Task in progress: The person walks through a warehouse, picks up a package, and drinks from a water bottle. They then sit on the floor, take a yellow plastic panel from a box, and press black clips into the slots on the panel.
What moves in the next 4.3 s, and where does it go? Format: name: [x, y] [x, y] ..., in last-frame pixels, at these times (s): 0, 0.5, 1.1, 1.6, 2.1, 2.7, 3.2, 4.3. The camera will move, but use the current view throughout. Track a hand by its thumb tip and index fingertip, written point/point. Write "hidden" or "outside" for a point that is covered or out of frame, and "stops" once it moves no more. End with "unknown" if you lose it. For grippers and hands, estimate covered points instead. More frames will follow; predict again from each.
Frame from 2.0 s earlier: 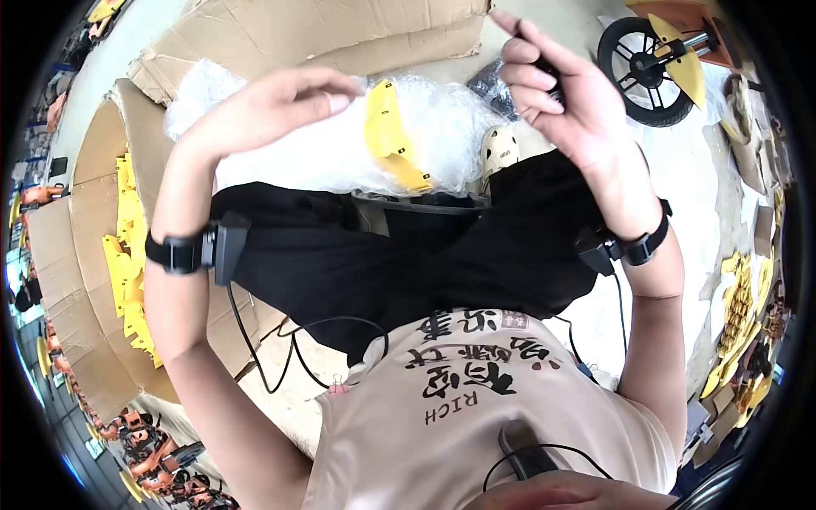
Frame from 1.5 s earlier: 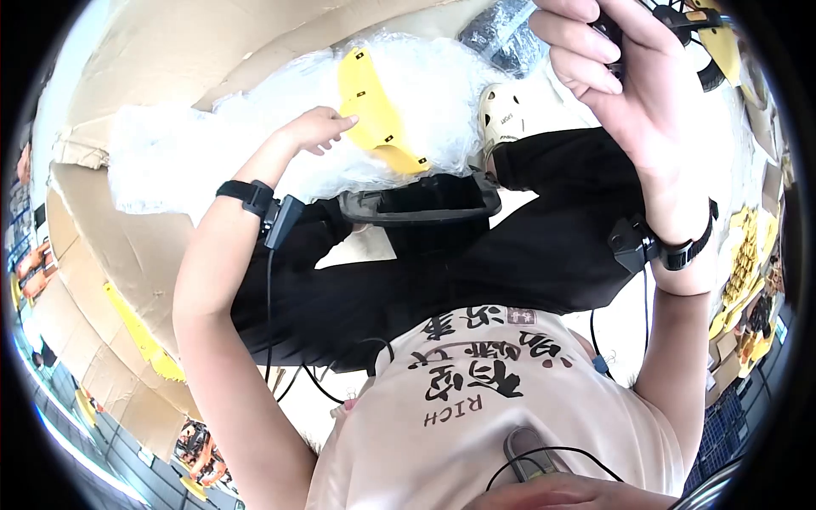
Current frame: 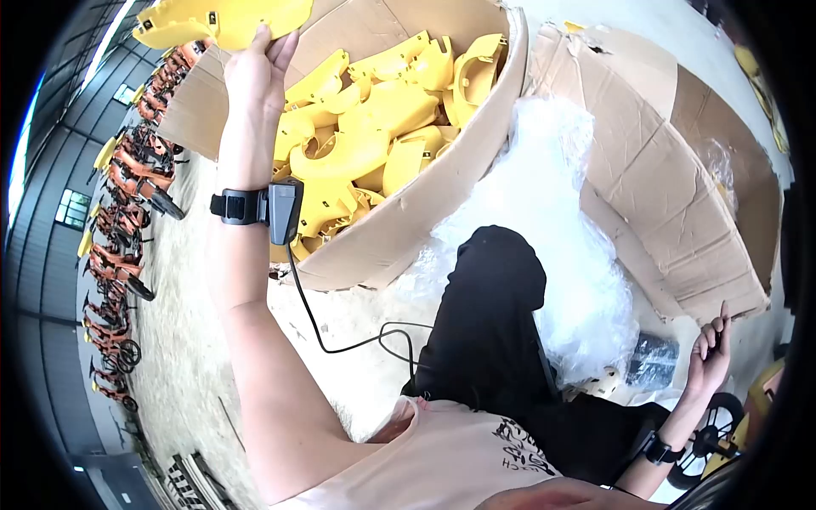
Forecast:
yellow plastic panel: [227, 18] [386, 80] hidden hidden hidden hidden hidden hidden
yellow plastic panel: hidden hidden hidden [714, 211] [714, 211] [616, 219] [760, 179] [608, 328]
large cardboard box: [663, 178] [663, 178] [663, 178] [657, 191] [642, 212] [610, 209] [620, 172] [620, 172]
clear plastic bag with yellow part: hidden hidden hidden [712, 220] [712, 220] [613, 227] [737, 191] [617, 344]
left hand: [269, 26]/[276, 20] [360, 93]/[360, 96] [588, 38]/[589, 23] [701, 291]/[704, 279] [725, 269]/[701, 260] [619, 234]/[622, 219] [774, 199]/[772, 184] [617, 325]/[609, 323]
right hand: [728, 320]/[725, 299] [722, 314]/[717, 298] [725, 325]/[713, 314] [742, 339]/[739, 327] [726, 329]/[727, 323] [711, 357]/[718, 336] [732, 345]/[738, 331] [742, 412]/[745, 394]

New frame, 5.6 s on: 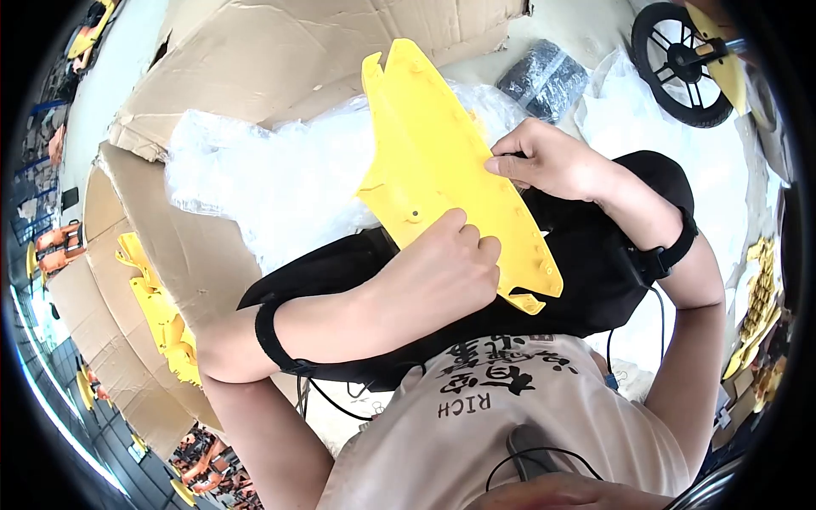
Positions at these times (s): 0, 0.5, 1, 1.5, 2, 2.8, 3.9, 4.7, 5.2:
yellow plastic panel: [446, 172] [412, 158] [389, 123] [379, 125] [391, 160] [396, 141] [405, 145] [418, 148] [427, 154]
bunch of black clips: hidden hidden [507, 100] [495, 91] [513, 93] [514, 107] [532, 112] [542, 91] [537, 96]
black metal clip: hidden hidden hidden hidden hidden hidden [477, 73] [484, 86] [482, 94]
left hand: [454, 279]/[457, 273] [339, 214]/[329, 103] [320, 187]/[309, 89] [311, 143]/[356, 98] [316, 131]/[364, 124] [337, 163]/[375, 134] [366, 155]/[368, 100] [400, 188]/[382, 98] [409, 199]/[393, 104]
right hand: [490, 167]/[504, 175] [482, 131]/[481, 154] [500, 51]/[446, 83] [488, 57]/[459, 89] [510, 52]/[471, 78] [493, 80]/[453, 72] [497, 71]/[474, 88] [501, 86]/[491, 100] [499, 91]/[487, 102]

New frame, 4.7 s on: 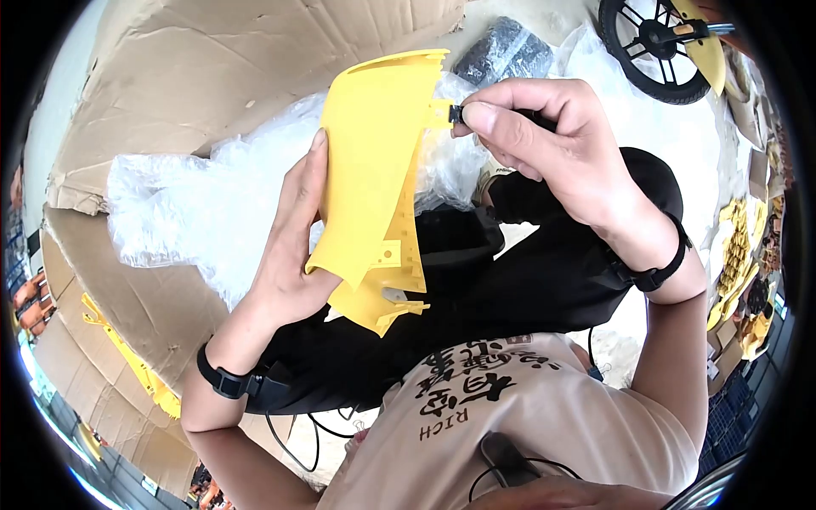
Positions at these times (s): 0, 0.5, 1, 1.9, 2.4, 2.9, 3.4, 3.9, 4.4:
yellow plastic panel: [372, 191] [384, 196] [397, 213] [373, 202] [362, 199] [361, 199] [364, 199] [359, 183] [349, 183]
bunch of black clips: [535, 121] [529, 127] [540, 126] [514, 145] [506, 150] [501, 157] [492, 161] [493, 177] [486, 175]
black metal clip: [456, 113] [454, 125] [458, 115] [409, 77] [399, 70] [397, 68] [392, 68] [392, 51] [384, 42]
black metal clip: hidden hidden hidden hidden [461, 131] [459, 135] [451, 167] [443, 197] [437, 196]
left hand: [357, 238]/[320, 131] [369, 247]/[335, 139] [366, 266]/[339, 139] [337, 245]/[317, 132] [328, 239]/[310, 128] [331, 241]/[313, 132] [336, 230]/[316, 133] [348, 227]/[295, 127] [347, 225]/[280, 124]
right hand: [482, 117]/[464, 130] [480, 124]/[459, 133] [493, 118]/[451, 133] [505, 117]/[453, 109] [482, 119]/[434, 109] [475, 114]/[431, 118] [475, 147]/[426, 140] [458, 198]/[422, 177] [450, 193]/[422, 189]

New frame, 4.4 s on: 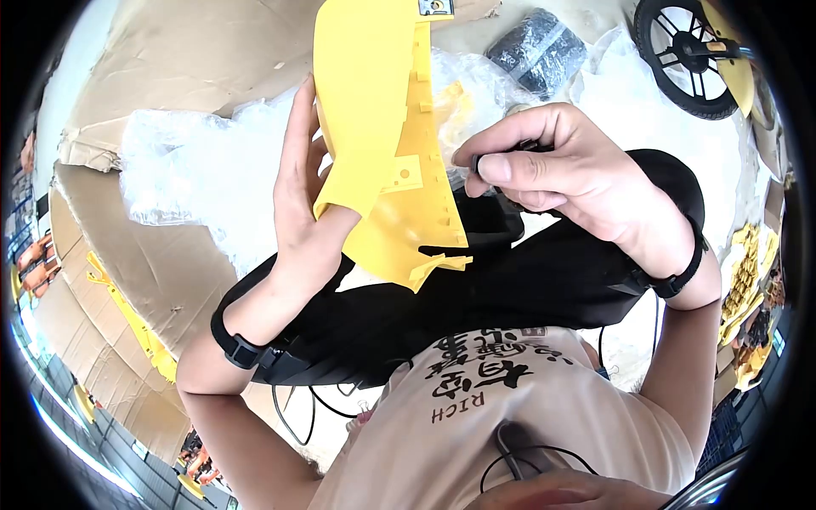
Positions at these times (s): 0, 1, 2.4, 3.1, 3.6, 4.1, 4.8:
yellow plastic panel: [385, 143] [395, 143] [416, 153] [399, 153] [399, 161] [413, 167] [440, 199]
bunch of black clips: [529, 149] [520, 153] [510, 168] [519, 163] [535, 180] [523, 159] [487, 174]
black metal clip: [435, 6] hidden hidden [435, 27] [451, 37] [421, 14] [474, 35]
black metal clip: [477, 164] [453, 172] [438, 185] [417, 141] [426, 149] [399, 121] [449, 143]
left hand: [380, 185]/[316, 79] [402, 180]/[319, 75] [391, 186]/[349, 78] [370, 184]/[344, 89] [373, 184]/[353, 90] [387, 159]/[364, 97] [424, 176]/[402, 113]
right hand: [492, 162]/[461, 157] [481, 158]/[455, 166] [468, 176]/[443, 186] [512, 112]/[457, 130] [501, 123]/[476, 142] [480, 153]/[447, 141] [440, 186]/[430, 179]

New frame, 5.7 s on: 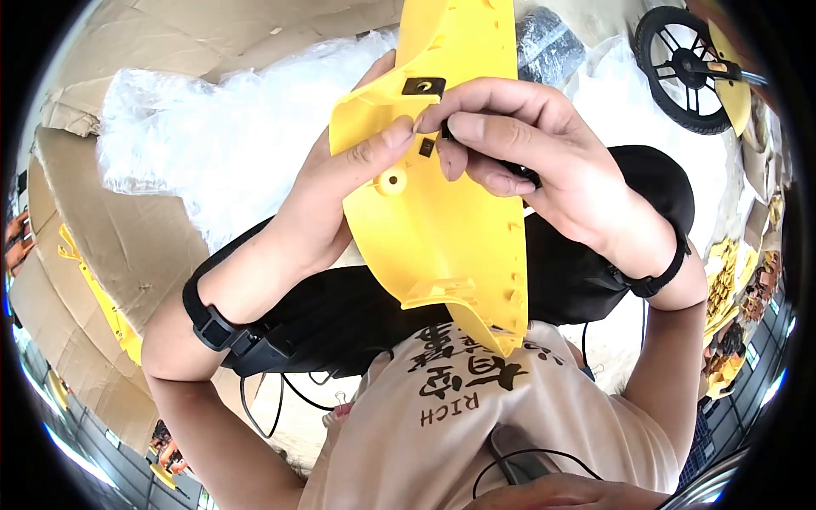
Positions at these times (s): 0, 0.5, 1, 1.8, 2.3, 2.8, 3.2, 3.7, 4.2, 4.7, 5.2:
yellow plastic panel: [440, 178] [423, 140] [408, 148] [411, 157] [414, 157] [404, 163] [416, 162] [416, 167] [452, 197] [456, 210] [400, 172]
bunch of black clips: [516, 168] [522, 170] [527, 171] [525, 174] [523, 182] [499, 191] [499, 185] [525, 135] [523, 136] stops
black metal clip: [423, 87] [409, 88] [375, 56] [374, 53] [376, 56] [371, 67] [383, 51] [384, 49] [470, 110] [492, 131] [376, 60]
black metal clip: [427, 148] [403, 133] [389, 147] [397, 151] [401, 151] [390, 161] [401, 151] [391, 140] [415, 143] [441, 146] [477, 152]
black metal clip: [447, 129] [471, 116] [456, 189] [454, 193] [447, 204] [422, 203] [431, 214] [447, 222] [491, 285] [496, 294] [446, 221]
left hand: [414, 125]/[423, 84] [397, 122]/[383, 69] [369, 126]/[395, 124] [367, 128]/[397, 130] [366, 129]/[397, 132] [364, 133]/[390, 136] [367, 129]/[398, 133] [362, 133]/[395, 132] [425, 162]/[429, 101] [439, 144]/[433, 94] [346, 102]/[394, 107]
right hand: [474, 123]/[429, 123] [498, 123]/[453, 121] [479, 182]/[463, 181] [475, 188]/[456, 185] [464, 201]/[452, 189] [444, 206]/[439, 194] [460, 205]/[434, 215] [464, 143]/[447, 146] [443, 164]/[454, 151] [438, 165]/[445, 162] [496, 139]/[466, 138]

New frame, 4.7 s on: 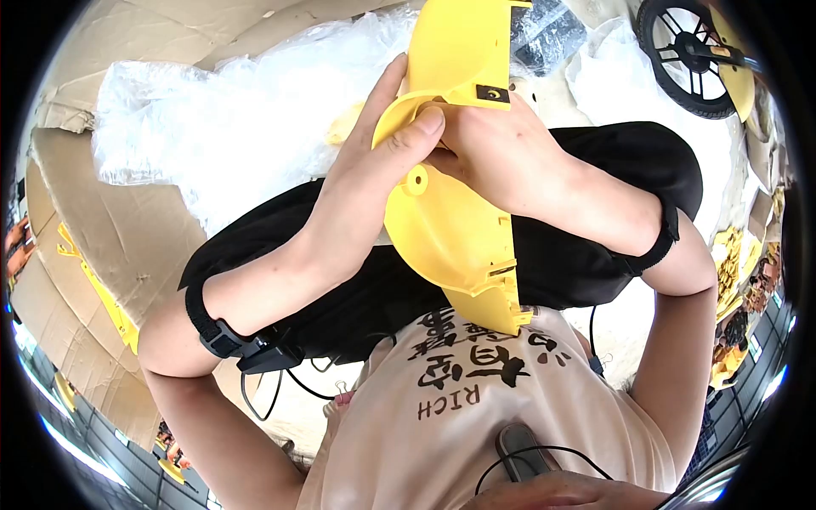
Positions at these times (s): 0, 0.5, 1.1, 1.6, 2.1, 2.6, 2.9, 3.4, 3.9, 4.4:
yellow plastic panel: [456, 178] [396, 141] [357, 125] [340, 125] [341, 132] [344, 132] [345, 134] [333, 123] [327, 121] [330, 115]
bunch of black clips: [523, 99] [521, 99] [544, 132] [539, 150] [534, 157] [536, 164] [532, 170] [518, 168] [502, 169] [518, 160]
black metal clip: [492, 94] [367, 26] [291, 34] [263, 40] [268, 39] [273, 38] [275, 39] [256, 43] [247, 39] [244, 36]
black metal clip: [438, 111] [477, 114] [486, 147] [480, 176] [479, 189] [480, 197] [476, 203] [462, 185] [446, 193] [453, 190]
black metal clip: [501, 269] [446, 192] [352, 124] [330, 125] [339, 135] [344, 135] [345, 138] [338, 128] [329, 125] [309, 117]
left hand: [435, 105]/[429, 61] [335, 69]/[388, 76] [286, 83]/[320, 84] [271, 96]/[296, 90] [275, 95]/[299, 91] [279, 94]/[303, 92] [281, 94]/[304, 89] [266, 96]/[284, 87] [261, 95]/[273, 82] [262, 95]/[276, 81]
right hand: [437, 137]/[444, 134] [496, 99]/[464, 100] [507, 146]/[480, 133] [498, 173]/[492, 171] [494, 186]/[484, 182] [497, 193]/[488, 186] [492, 199]/[486, 195] [481, 176]/[476, 174] [463, 186]/[464, 185] [480, 174]/[459, 180]

